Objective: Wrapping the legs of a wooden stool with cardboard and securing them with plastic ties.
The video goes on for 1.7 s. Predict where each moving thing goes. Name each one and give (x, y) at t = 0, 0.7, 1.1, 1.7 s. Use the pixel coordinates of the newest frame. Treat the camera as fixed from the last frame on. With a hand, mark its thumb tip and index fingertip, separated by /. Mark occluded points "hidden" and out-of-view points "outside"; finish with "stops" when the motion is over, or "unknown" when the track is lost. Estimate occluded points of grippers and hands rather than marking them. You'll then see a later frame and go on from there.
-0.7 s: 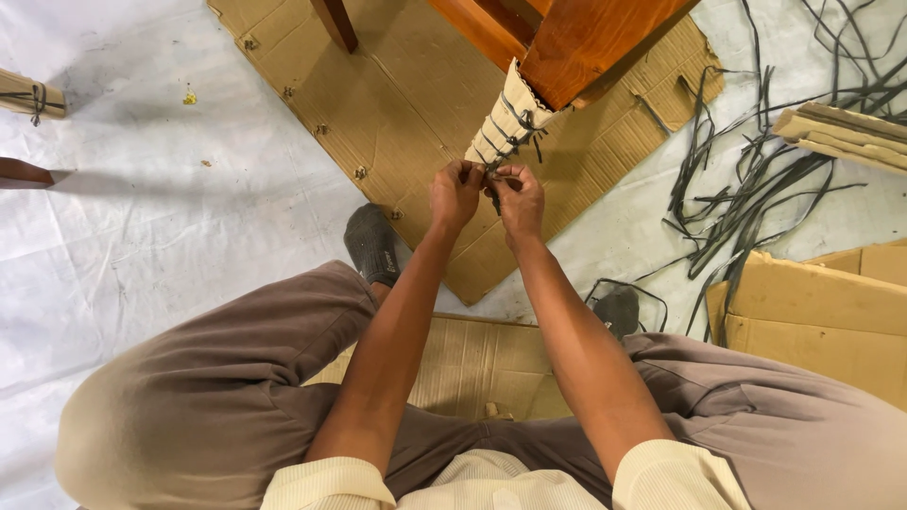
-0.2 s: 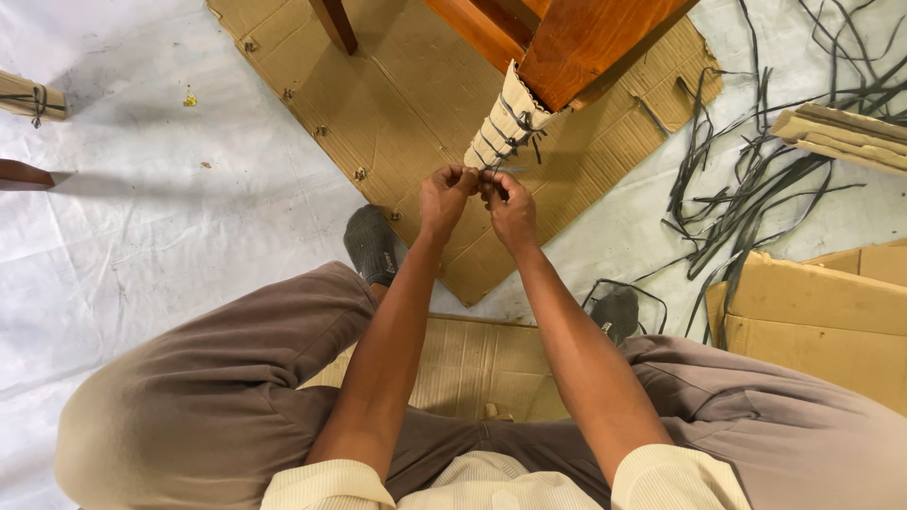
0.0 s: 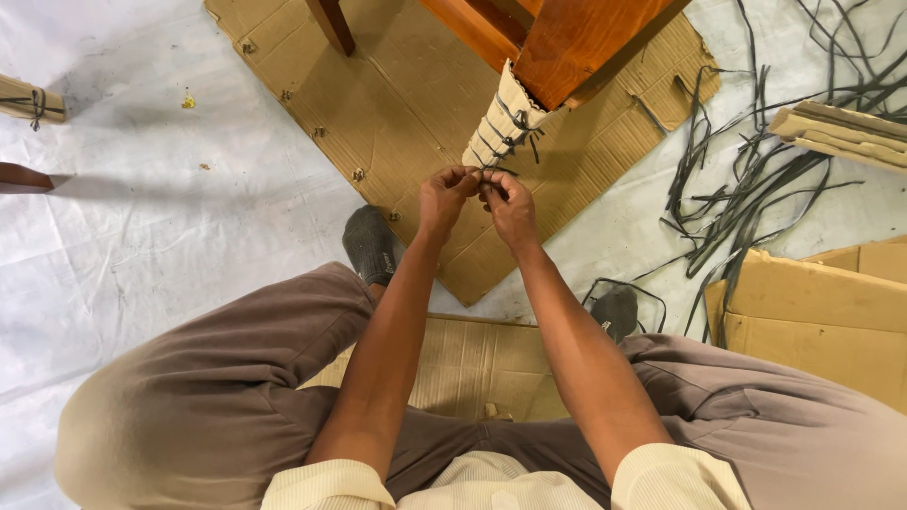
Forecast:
left hand: (478, 175)/(474, 170) (474, 160)/(475, 162) (478, 160)/(478, 161) (457, 168)/(471, 171)
right hand: (484, 186)/(479, 178) (487, 194)/(489, 192) (483, 197)/(485, 194) (507, 221)/(505, 216)

